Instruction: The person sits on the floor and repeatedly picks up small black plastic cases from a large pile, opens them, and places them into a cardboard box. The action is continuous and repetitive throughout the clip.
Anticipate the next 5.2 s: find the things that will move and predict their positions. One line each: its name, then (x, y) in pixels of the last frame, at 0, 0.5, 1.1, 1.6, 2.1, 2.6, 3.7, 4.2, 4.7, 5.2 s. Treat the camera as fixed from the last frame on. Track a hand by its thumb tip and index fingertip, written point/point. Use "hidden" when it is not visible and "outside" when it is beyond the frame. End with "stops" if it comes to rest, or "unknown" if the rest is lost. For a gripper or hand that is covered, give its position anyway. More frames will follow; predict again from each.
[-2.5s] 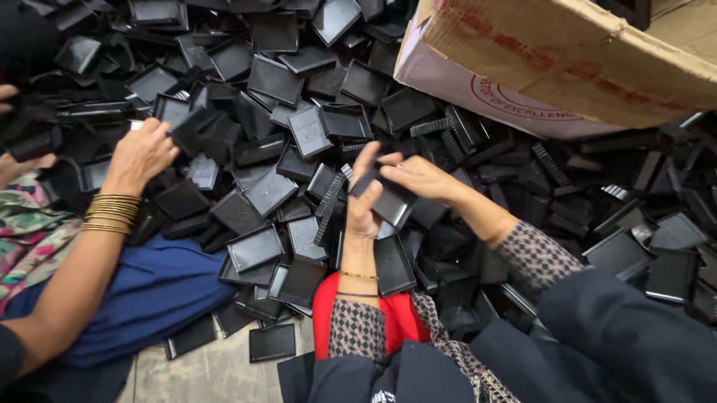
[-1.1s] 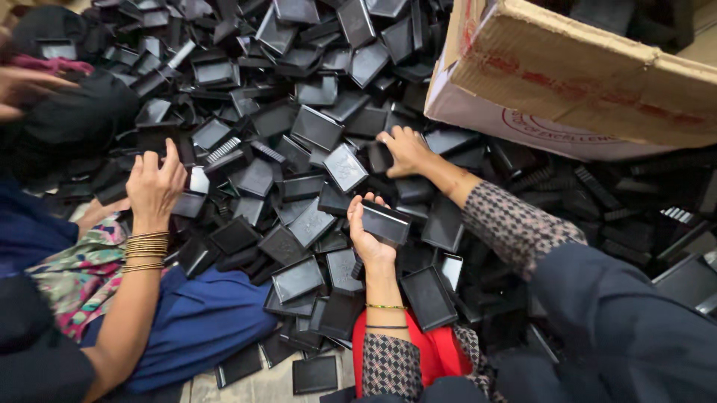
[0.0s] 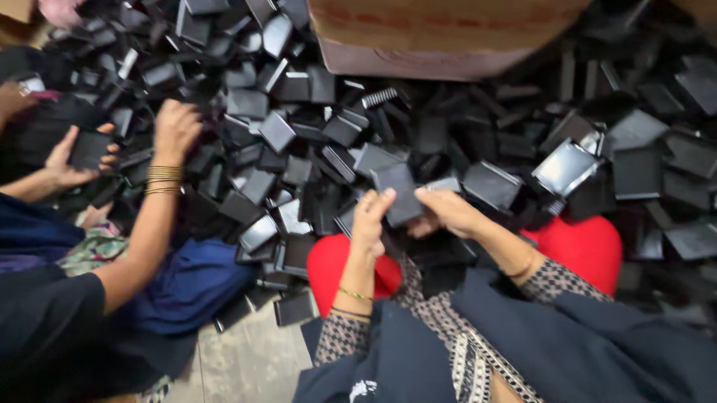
black plastic case: (398, 193) (383, 206) (392, 211) (383, 216) hidden hidden hidden hidden hidden hidden
black plastic case lid: (403, 199) (400, 201) (392, 211) (383, 216) hidden hidden hidden hidden hidden hidden
left hand: (390, 190)/(386, 201) (337, 187)/(369, 169) (401, 206)/(378, 172) (381, 217)/(364, 203) (331, 213)/(333, 205) (382, 217)/(361, 194) (336, 198)/(370, 181) (393, 213)/(373, 182) (342, 211)/(342, 200) (348, 201)/(352, 189)
right hand: (420, 195)/(406, 194) (413, 228)/(411, 197) (414, 223)/(402, 207) (406, 222)/(397, 196) (441, 128)/(456, 95) (409, 203)/(410, 200) (398, 244)/(395, 206) (405, 229)/(397, 207) (431, 63)/(452, 51) (378, 215)/(382, 207)

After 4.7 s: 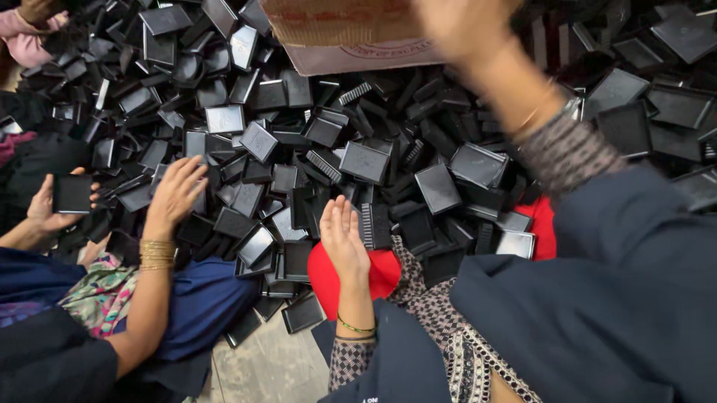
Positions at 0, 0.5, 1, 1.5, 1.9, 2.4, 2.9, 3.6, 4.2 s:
black plastic case: hidden (352, 194) (339, 226) (369, 212) (378, 221) hidden hidden hidden hidden
black plastic case lid: (364, 162) (364, 162) (356, 178) (371, 209) (377, 222) hidden hidden hidden hidden
black plastic case: hidden hidden hidden hidden hidden hidden (393, 223) (401, 204) (395, 199)
left hand: (334, 212)/(332, 200) (338, 200)/(341, 188) (295, 219)/(314, 195) (320, 201)/(351, 191) (328, 219)/(355, 213) (321, 207)/(340, 198) (372, 193)/(383, 186) (382, 178)/(400, 181) (389, 187)/(385, 187)
right hand: (396, 48)/(415, 33) (369, 211)/(372, 201) (362, 198)/(357, 171) (386, 241)/(376, 203) (395, 234)/(381, 205) (363, 136)/(360, 116) (370, 200)/(362, 196) (406, 194)/(400, 178) (397, 220)/(399, 191)

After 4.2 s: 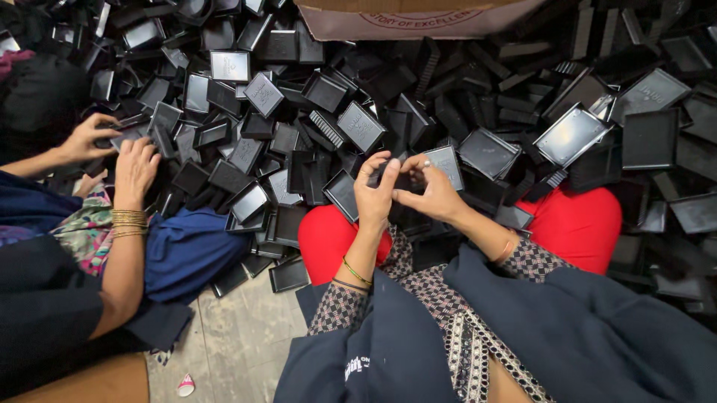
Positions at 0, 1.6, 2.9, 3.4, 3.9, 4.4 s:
black plastic case: hidden hidden (419, 166) (394, 186) (393, 190) hidden
left hand: (391, 163)/(387, 163) (359, 177)/(358, 166) (403, 167)/(402, 166) (342, 161)/(379, 146) (394, 183)/(379, 150) (360, 169)/(365, 162)

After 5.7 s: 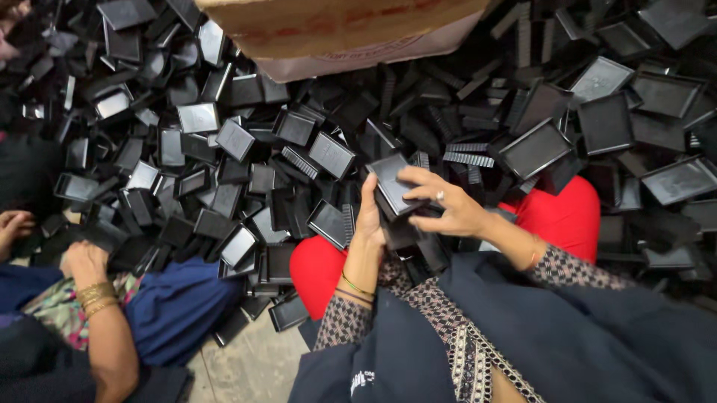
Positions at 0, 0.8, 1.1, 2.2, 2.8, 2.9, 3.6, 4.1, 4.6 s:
black plastic case: (397, 185) (394, 197) (384, 188) (328, 239) (325, 253) (321, 242) (330, 201) (389, 255) (381, 217)
black plastic case lid: hidden hidden hidden hidden hidden hidden hidden (526, 108) (451, 193)
left hand: (369, 175)/(399, 173) (397, 204)/(391, 184) (393, 203)/(385, 183) (306, 212)/(308, 205) (360, 226)/(359, 193) (362, 220)/(356, 185) (343, 195)/(329, 179) (382, 221)/(381, 214) (397, 213)/(392, 200)
right hand: (414, 223)/(406, 197) (404, 212)/(397, 178) (408, 200)/(396, 170) (362, 160)/(351, 138) (419, 247)/(404, 224) (410, 252)/(389, 228) (530, 165)/(532, 142) (494, 144)/(501, 120) (450, 199)/(450, 186)

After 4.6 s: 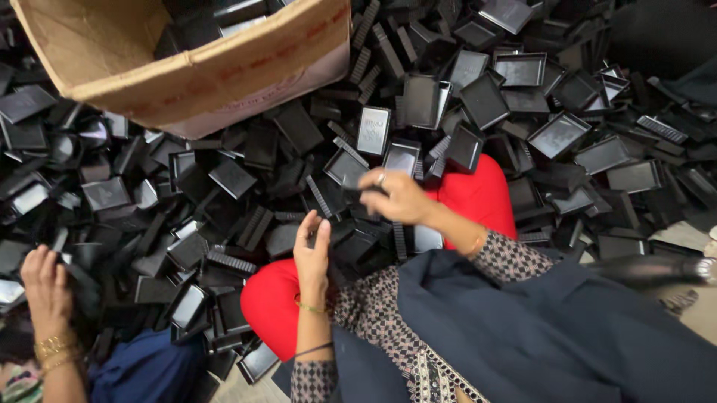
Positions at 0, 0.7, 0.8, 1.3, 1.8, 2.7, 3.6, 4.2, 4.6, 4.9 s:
black plastic case: (315, 233) (322, 215) (322, 229) (311, 243) (311, 244) hidden hidden hidden hidden hidden
black plastic case lid: (364, 193) (326, 215) (327, 215) (320, 238) (311, 244) hidden hidden hidden hidden hidden
black plastic case: hidden hidden hidden hidden hidden hidden (349, 255) (323, 269) (344, 266) (328, 205)
black plastic case lid: hidden hidden hidden hidden hidden hidden hidden hidden (368, 162) (333, 204)
left hand: (328, 226)/(322, 215) (314, 220)/(319, 216) (288, 227)/(303, 211) (258, 238)/(283, 208) (302, 235)/(273, 208) (207, 286)/(196, 294) (321, 238)/(328, 218) (308, 251)/(305, 242) (325, 236)/(332, 226) (321, 209)/(327, 208)
right hand: (365, 198)/(362, 187) (327, 240)/(322, 199) (326, 241)/(321, 202) (323, 262)/(315, 227) (330, 242)/(319, 223) (213, 170)/(221, 153) (356, 252)/(353, 252) (378, 125)/(396, 83) (374, 172)/(370, 149) (337, 234)/(334, 184)

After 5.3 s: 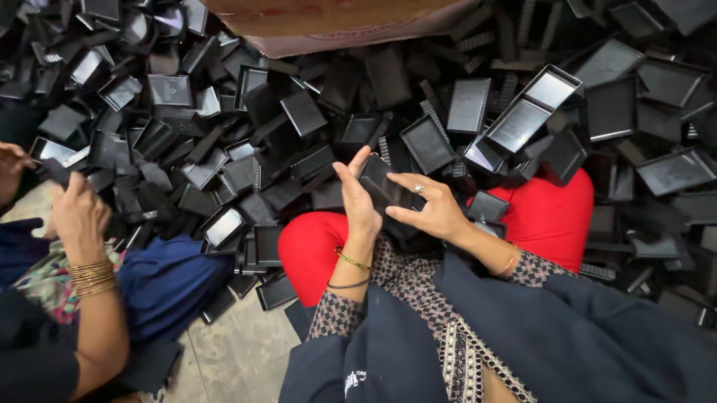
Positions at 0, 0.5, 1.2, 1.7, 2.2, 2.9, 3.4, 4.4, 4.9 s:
cardboard box: (342, 22) (342, 22) (342, 22) (342, 22) (342, 22) (342, 22) (342, 22) outside outside
black plastic case lid: (394, 185) (377, 190) hidden hidden hidden hidden hidden hidden hidden
black ribbed plastic case: hidden hidden hidden (487, 75) (384, 129) (383, 167) hidden hidden hidden
black plastic case half: (427, 144) (427, 144) (427, 144) (432, 145) (362, 161) (380, 170) hidden hidden hidden
left hand: (336, 167)/(365, 149) (385, 183)/(364, 150) (335, 183)/(339, 179) (418, 154)/(405, 136) (327, 143)/(350, 121) (331, 132)/(357, 141) (343, 27)/outside unknown
right hand: (391, 214)/(392, 178) (396, 197)/(388, 176) (532, 66)/(527, 41) (489, 102)/(504, 71) (388, 159)/(388, 126) (393, 182)/(383, 153) unknown

